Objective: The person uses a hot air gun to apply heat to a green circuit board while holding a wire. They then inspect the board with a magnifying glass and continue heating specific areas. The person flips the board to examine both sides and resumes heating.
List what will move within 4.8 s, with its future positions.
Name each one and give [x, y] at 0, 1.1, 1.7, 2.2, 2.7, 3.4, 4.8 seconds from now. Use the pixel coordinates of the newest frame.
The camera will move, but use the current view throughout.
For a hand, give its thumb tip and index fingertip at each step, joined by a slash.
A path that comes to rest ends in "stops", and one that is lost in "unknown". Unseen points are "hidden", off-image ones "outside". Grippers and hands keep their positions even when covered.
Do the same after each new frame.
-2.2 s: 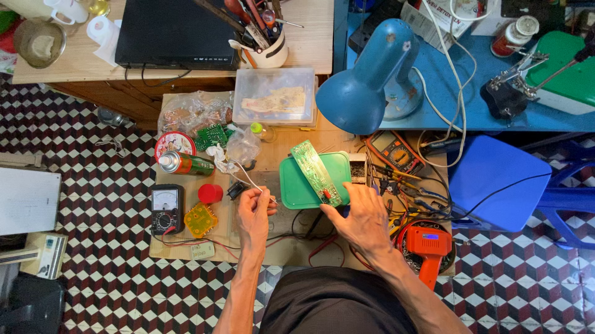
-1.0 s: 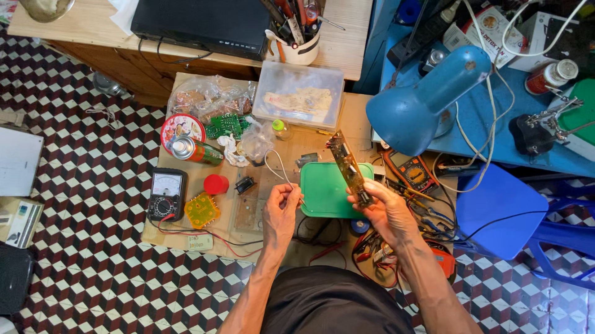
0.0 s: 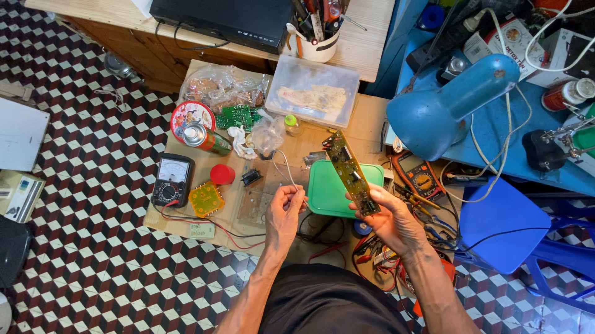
long green circuit board: [351, 173] [319, 180] [331, 190] stops
looped white wire: [284, 166] [256, 177] [304, 166] [312, 169] [315, 175] [315, 180] [314, 182]
orange soldering gun: [443, 272] [443, 272] [443, 272] [431, 287] [445, 296] [432, 255] [414, 229]
left hand: [301, 193]/[301, 191] [277, 196]/[279, 194] [329, 189]/[325, 186] [339, 184]/[336, 180] [338, 185]/[336, 179] [339, 187]/[336, 186] [337, 189]/[335, 186]
right hand: [376, 193]/[357, 182] [341, 201]/[339, 178] [377, 204]/[397, 174] [424, 309]/[455, 310] [431, 313]/[455, 313] [396, 255]/[398, 245] [386, 241]/[385, 238]

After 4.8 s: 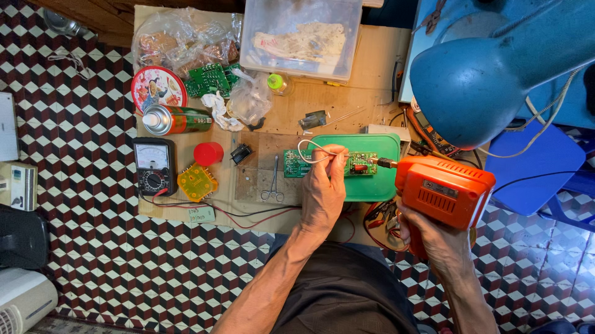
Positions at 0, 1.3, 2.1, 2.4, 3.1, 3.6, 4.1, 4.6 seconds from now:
orange soldering gun: [443, 192] [440, 188] [435, 185] [437, 185] [434, 184] stops
right hand: [407, 211]/[405, 204] [404, 203]/[401, 197] [400, 200]/[398, 198] [402, 201]/[400, 198] [399, 199]/[398, 197] stops

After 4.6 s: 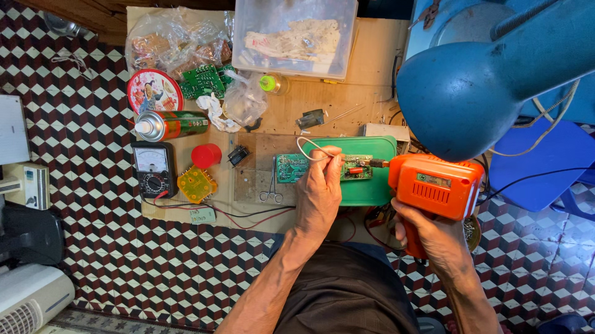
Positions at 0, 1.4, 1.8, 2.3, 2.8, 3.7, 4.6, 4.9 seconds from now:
looped white wire: [310, 148] [354, 147] [352, 150] [336, 148] [331, 145] [320, 149] [322, 155] [322, 157]
orange soldering gun: [435, 187] [467, 202] [467, 203] [459, 202] [460, 202] [453, 202] [448, 202] [447, 203]
left hand: [338, 159]/[334, 153] [356, 163]/[354, 153] [354, 167]/[350, 163] [352, 164]/[351, 152] [347, 164]/[344, 157] [345, 161]/[342, 157] [347, 166]/[343, 161] [346, 167]/[343, 162]
right hand: [398, 203]/[397, 203] [424, 212]/[419, 198] [425, 213]/[419, 200] [421, 214]/[415, 204] [417, 213]/[409, 211] [415, 216]/[411, 207] [409, 215]/[407, 210] [408, 216]/[407, 210]

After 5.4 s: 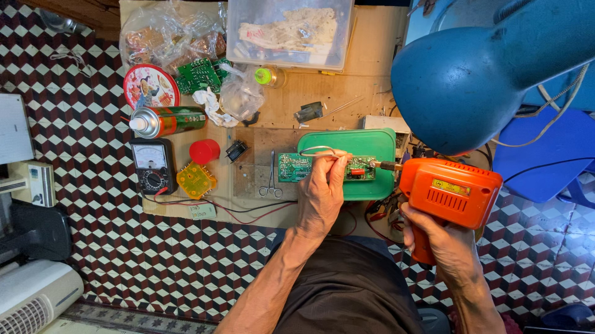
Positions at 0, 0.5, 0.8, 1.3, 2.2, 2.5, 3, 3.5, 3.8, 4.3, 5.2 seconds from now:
looped white wire: [318, 151] [318, 152] [320, 153] [319, 155] [322, 156] [323, 155] [324, 156] [327, 157] [330, 157] [346, 157] [359, 150]
orange soldering gun: [449, 194] [451, 195] [450, 198] [451, 197] [446, 197] [445, 196] [444, 196] [442, 197] [443, 197] [444, 198] [462, 204]
left hand: [344, 161]/[341, 157] [344, 161]/[340, 157] [345, 163]/[342, 157] [343, 163]/[342, 157] [344, 164]/[342, 156] [344, 164]/[342, 156] [345, 165]/[343, 156] [346, 165]/[344, 157] [348, 166]/[344, 158] [353, 167]/[345, 164] [356, 165]/[354, 155]
right hand: [408, 209]/[407, 206] [411, 210]/[408, 203] [410, 214]/[410, 208] [410, 212]/[409, 206] [407, 212]/[406, 206] [406, 212]/[405, 208] [405, 214]/[405, 217] [405, 215]/[403, 216] [405, 215]/[403, 215] [405, 214]/[404, 213] [419, 218]/[412, 215]

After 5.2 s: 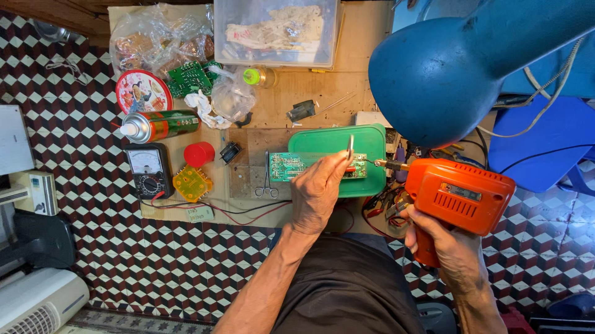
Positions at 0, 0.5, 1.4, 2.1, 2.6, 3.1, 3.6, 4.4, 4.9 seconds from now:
looped white wire: [351, 147] [336, 143] [314, 139] [326, 144] [342, 149] [349, 150] [333, 151] [302, 151] [308, 150]
orange soldering gun: [457, 197] [458, 194] [441, 194] [445, 193] stops
left hand: [349, 162]/[346, 152] [342, 159]/[339, 152] [337, 158]/[332, 151] [341, 160]/[337, 152] [347, 161]/[343, 156] [348, 162]/[345, 156] [343, 161]/[340, 152] [332, 157]/[328, 150] [330, 156]/[329, 151]
right hand: [414, 213]/[408, 210] [416, 210]/[409, 206] [402, 210]/[401, 204] stops

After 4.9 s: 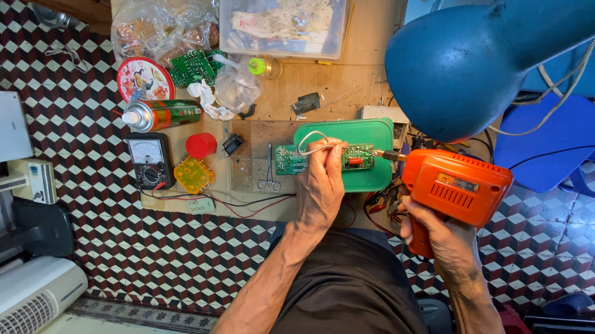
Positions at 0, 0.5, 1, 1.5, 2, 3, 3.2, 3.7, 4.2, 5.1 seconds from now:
orange soldering gun: [455, 187] [452, 185] [447, 184] stops

